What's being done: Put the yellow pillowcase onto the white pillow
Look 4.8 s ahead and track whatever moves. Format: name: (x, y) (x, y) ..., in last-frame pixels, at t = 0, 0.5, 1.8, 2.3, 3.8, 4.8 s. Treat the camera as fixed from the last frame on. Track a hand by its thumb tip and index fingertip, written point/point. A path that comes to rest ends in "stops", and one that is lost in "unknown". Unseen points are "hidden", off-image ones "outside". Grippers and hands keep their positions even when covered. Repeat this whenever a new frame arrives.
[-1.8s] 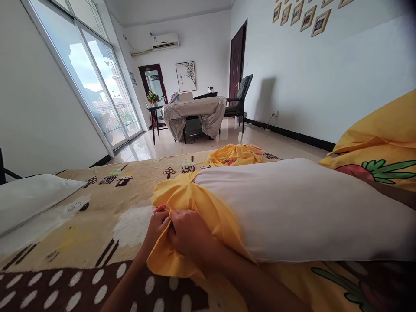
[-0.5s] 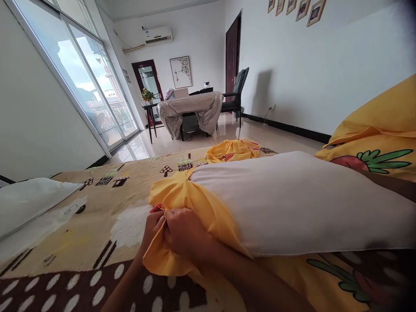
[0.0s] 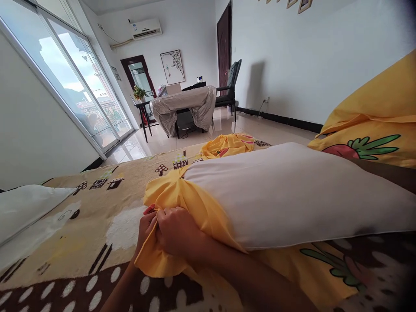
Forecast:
yellow pillowcase: (193, 208) (192, 211) (180, 206) (181, 208) (173, 221) (176, 209)
left hand: (163, 212)/(161, 227) (158, 213)/(161, 220) (148, 210)/(150, 217) (154, 216)/(159, 222) (152, 222)/(161, 219) (150, 218)/(158, 219)

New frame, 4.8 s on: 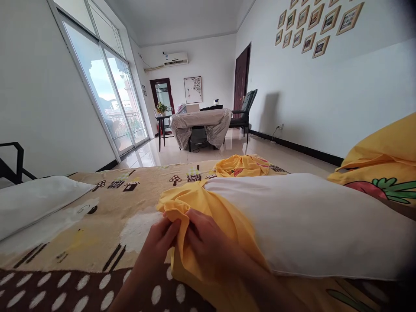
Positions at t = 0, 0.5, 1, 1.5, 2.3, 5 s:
yellow pillowcase: (205, 217) (195, 233) (204, 237) (202, 236) (201, 258) (140, 280)
white pillow: (309, 225) (309, 225) (309, 225) (316, 220) (317, 228) (289, 243)
left hand: (183, 221)/(185, 224) (169, 212)/(174, 210) (177, 218)/(176, 225) (144, 205)/(145, 201) (145, 206)/(150, 214) (116, 242)/(126, 242)
right hand: (185, 227)/(183, 232) (197, 213)/(197, 215) (218, 194)/(219, 200) (220, 196)/(226, 191) (249, 196)/(258, 188) unknown

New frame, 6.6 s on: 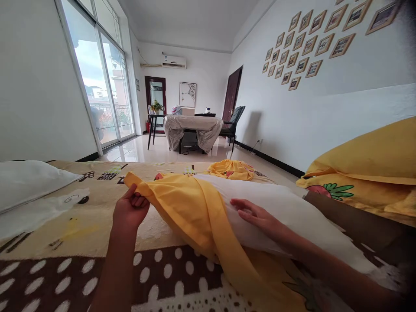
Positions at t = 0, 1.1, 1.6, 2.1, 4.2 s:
yellow pillowcase: (198, 217) (214, 222) (213, 217) (194, 229) (157, 213)
white pillow: (280, 217) (280, 217) (280, 217) (280, 217) (279, 244)
left hand: (138, 187)/(131, 196) (128, 197)/(118, 206) (123, 201)/(113, 208) unknown
right hand: (239, 209)/(231, 202) (247, 220)/(238, 219) (218, 184)/(232, 186) (197, 192)/(203, 191) (194, 165)/(194, 166)

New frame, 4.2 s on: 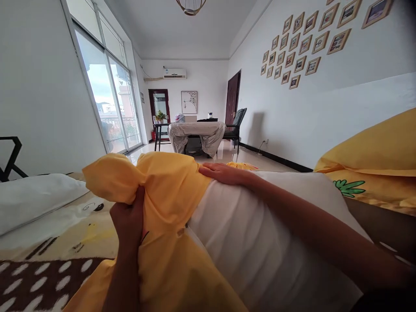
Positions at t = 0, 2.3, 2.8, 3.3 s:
yellow pillowcase: (166, 212) (198, 195) (196, 196) (201, 192)
white pillow: (273, 234) (268, 191) stops
left hand: (146, 188)/(141, 210) (179, 202)/(174, 209) unknown
right hand: (196, 168)/(197, 170) (199, 201)/(202, 206) (201, 197)/(196, 190) (200, 202)/(192, 197)

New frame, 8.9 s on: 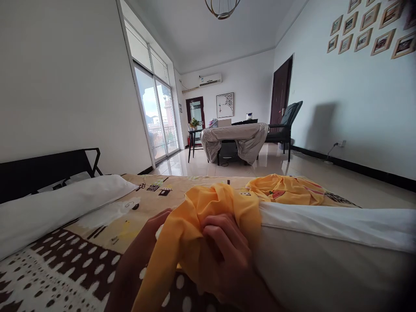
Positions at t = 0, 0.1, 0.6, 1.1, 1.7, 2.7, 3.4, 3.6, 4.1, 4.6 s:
yellow pillowcase: (198, 225) (198, 226) (196, 226) (195, 227) (209, 213) (209, 215) (200, 220) (200, 220) (199, 226) (209, 219)
right hand: (206, 236)/(201, 241) (206, 235)/(200, 240) (206, 232)/(199, 241) (208, 234)/(199, 236) (189, 244)/(187, 247) (196, 239)/(196, 251) (199, 235)/(193, 222) (205, 233)/(198, 240) (211, 234)/(204, 236) (180, 251)/(174, 255)

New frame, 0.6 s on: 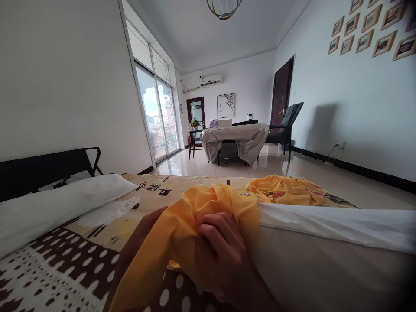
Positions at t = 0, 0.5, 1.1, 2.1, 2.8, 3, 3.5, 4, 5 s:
yellow pillowcase: (195, 225) (194, 227) (209, 213) (209, 215) (199, 220) (199, 220) (198, 226) (209, 219) (213, 218)
right hand: (205, 232)/(199, 241) (207, 234)/(198, 235) (188, 243)/(186, 246) (195, 238)/(195, 250) (198, 235)/(193, 222) (204, 232)/(197, 240) (210, 234)/(203, 235) (179, 250)/(173, 255) (180, 250)/(176, 255)

